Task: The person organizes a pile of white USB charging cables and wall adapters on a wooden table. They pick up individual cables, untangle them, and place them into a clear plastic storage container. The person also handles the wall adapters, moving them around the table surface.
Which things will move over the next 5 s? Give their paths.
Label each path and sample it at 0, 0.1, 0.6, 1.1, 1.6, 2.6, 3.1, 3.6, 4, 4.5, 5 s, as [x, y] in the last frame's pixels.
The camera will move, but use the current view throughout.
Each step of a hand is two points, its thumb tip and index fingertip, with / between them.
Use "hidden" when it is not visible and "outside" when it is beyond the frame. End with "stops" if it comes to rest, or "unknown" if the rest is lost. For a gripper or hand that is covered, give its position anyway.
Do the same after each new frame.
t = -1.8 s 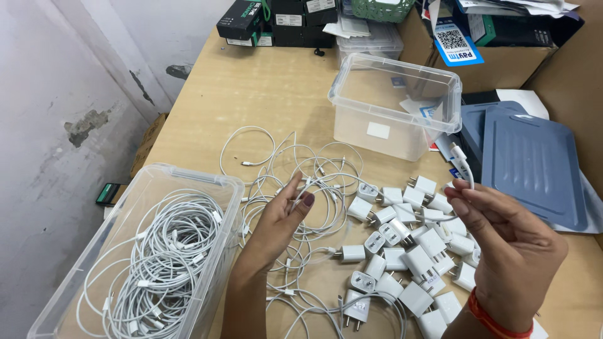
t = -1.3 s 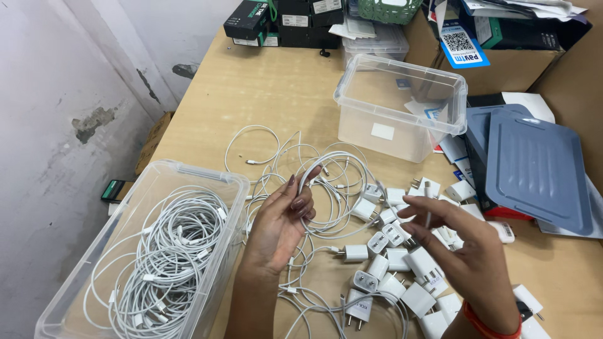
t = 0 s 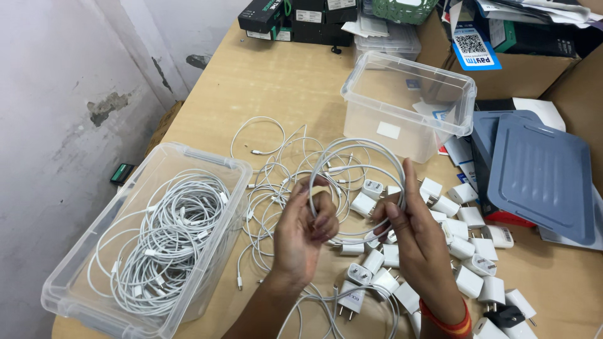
white USB cable: [358, 188] [342, 207] [335, 295] [63, 219] [145, 257] [149, 268] [149, 268] [149, 268] [149, 268] [149, 268] hidden
white USB cable: [316, 311] [316, 311] [316, 311] [316, 311] [316, 311] [314, 273] [379, 237] [433, 197] [400, 199] [410, 220] [372, 190]
white wall adapter: [352, 247] [352, 247] [352, 247] [352, 247] [352, 247] [367, 262] [375, 269] [360, 256] stops
left hand: [301, 189]/[322, 186] [293, 196]/[306, 179] [336, 255]/[340, 244] outside/[39, 209] [166, 234]/[158, 210] [213, 242]/[185, 218] [391, 285]/[385, 272] [360, 313]/[368, 311] [360, 235]/[401, 220] [401, 226]/[391, 196] [319, 189]/[354, 204]
right hand: [388, 209]/[405, 164] [386, 217]/[386, 173] [351, 263]/[337, 246] [367, 249]/[360, 226] [355, 256]/[347, 228] [337, 240]/[334, 234] [450, 209]/[446, 199] [479, 203]/[470, 192] [441, 225]/[430, 208] [425, 232]/[409, 228] [392, 240]/[375, 184]

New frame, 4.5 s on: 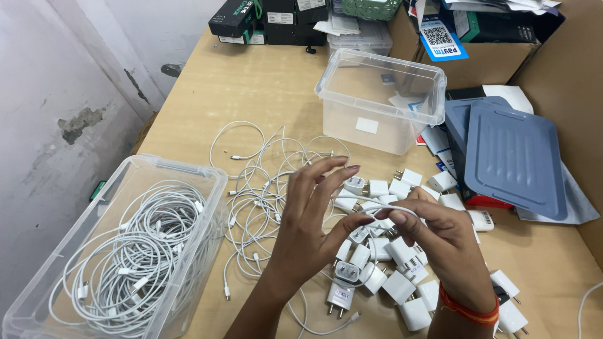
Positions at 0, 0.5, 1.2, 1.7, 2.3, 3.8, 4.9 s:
white USB cable: [382, 205] [334, 171] [233, 176] [368, 157] [359, 182] [136, 225] [138, 241]
left hand: [367, 211]/[355, 182] [287, 183]/[324, 194] [130, 180]/[163, 183] [343, 216]/[363, 230] [370, 211]/[380, 208] [123, 198]/[130, 204] [181, 239]/[179, 200]
right hand: [396, 216]/[383, 214] [360, 225]/[343, 173] [410, 201]/[404, 206] [434, 170]/[419, 168] [372, 213]/[376, 195] [396, 217]/[386, 196] [370, 229]/[362, 202]

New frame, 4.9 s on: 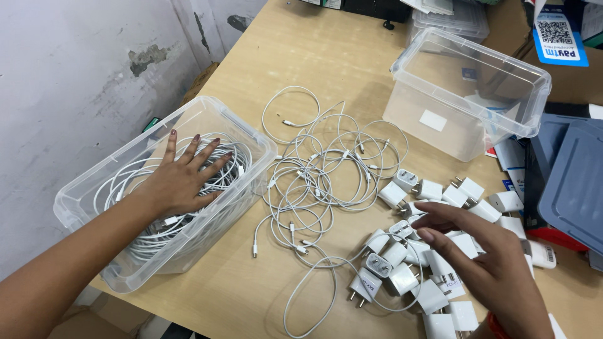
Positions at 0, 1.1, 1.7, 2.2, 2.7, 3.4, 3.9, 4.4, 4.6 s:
white USB cable: [344, 278] [323, 294] outside [482, 211] [426, 176] [441, 204] [438, 204] [422, 212] [396, 209]
left hand: [221, 192]/[227, 155] [361, 279]/[385, 223] [341, 211]/[347, 203] [424, 236]/[421, 217] [363, 185]/[363, 203] [405, 194]/[391, 168] [411, 209]/[435, 213] [418, 224]/[422, 191] [378, 185]/[392, 169]
right hand: [422, 236]/[418, 205] [335, 277]/[335, 269] outside [597, 227]/[564, 224] [481, 218]/[487, 183] [439, 217]/[436, 198] [459, 210]/[464, 201] [440, 209]/[455, 203] [392, 232]/[402, 213]

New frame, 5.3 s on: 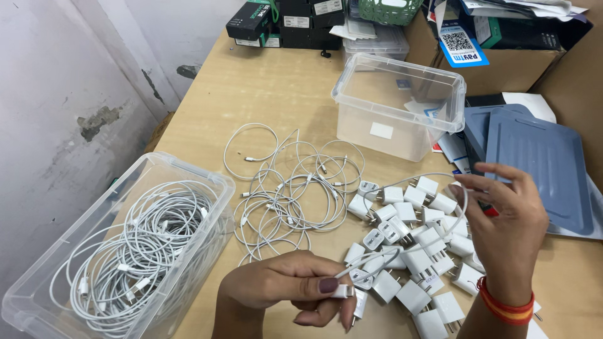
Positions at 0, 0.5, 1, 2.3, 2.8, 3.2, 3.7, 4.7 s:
white USB cable: [419, 221] [384, 245] [413, 250] [345, 182] [347, 185] [393, 203] [276, 237] [167, 234]
left hand: [331, 282]/[337, 321] [366, 234]/[366, 219] [372, 225]/[386, 198] [266, 198]/[305, 151] [299, 234]/[302, 166] [327, 218]/[351, 172] [226, 234]/[239, 221] [186, 270]/[174, 214]
right hand: [453, 190]/[458, 176] [392, 228]/[382, 215] [383, 226]/[371, 221] [350, 275]/[329, 259] [352, 322]/[338, 296] [431, 206]/[397, 179] [327, 239]/[324, 177] [188, 222]/[190, 217]

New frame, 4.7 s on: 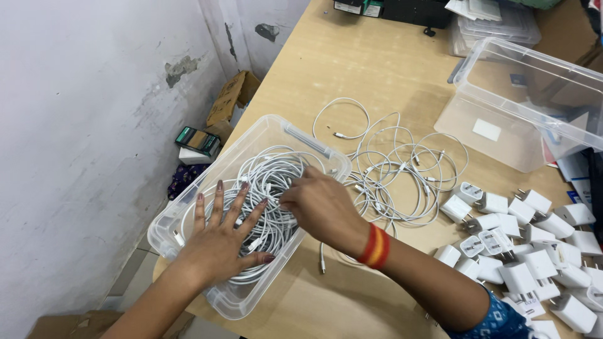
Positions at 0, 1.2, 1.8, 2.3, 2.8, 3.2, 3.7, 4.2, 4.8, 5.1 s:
white USB cable: [377, 198] outside outside outside outside outside outside [453, 203] [470, 212] [468, 213]
white USB cable: [407, 193] [433, 220] [459, 226] [432, 212] [474, 227] stops
left hand: [276, 251]/[271, 192] [498, 267]/[491, 256] [467, 194]/[466, 196] [447, 209]/[450, 194] [427, 180]/[384, 138] [479, 220]/[463, 176] [469, 218]/[460, 230] [454, 189]/[460, 199] [457, 192]/[470, 200] [449, 189]/[463, 201]
right hand: [287, 204]/[289, 199] outside outside unknown

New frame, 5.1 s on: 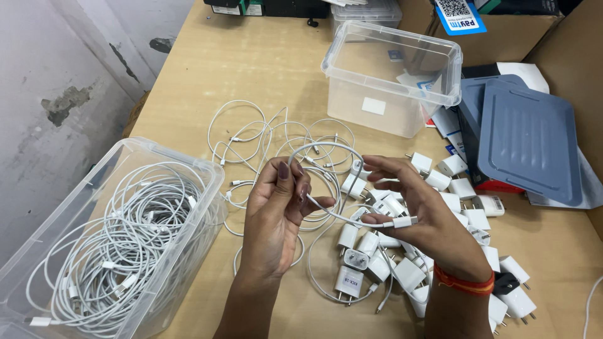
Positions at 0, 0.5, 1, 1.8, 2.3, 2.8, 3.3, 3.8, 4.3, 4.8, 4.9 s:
white USB cable: [330, 184] [310, 176] [336, 162] [370, 178] [265, 183] [228, 199] [325, 210] [385, 187] [286, 205] [333, 224] [338, 252]
left hand: [280, 167]/[300, 175] [260, 163]/[278, 165] [272, 158]/[289, 160] [374, 207]/[376, 195] [211, 181]/[235, 192] [152, 234]/[183, 255] [226, 221]/[248, 251] [371, 202]/[386, 214] [195, 183]/[213, 189] [269, 189]/[270, 237] [278, 222]/[276, 273]
right hand: [381, 234]/[367, 160] [353, 229]/[334, 157] [396, 171]/[379, 164] [385, 187]/[387, 175] [332, 278]/[318, 222] [313, 332]/[287, 288] [408, 181]/[413, 173] [408, 181]/[445, 151] [394, 208]/[408, 187] [329, 254]/[347, 163] [348, 233]/[358, 158]

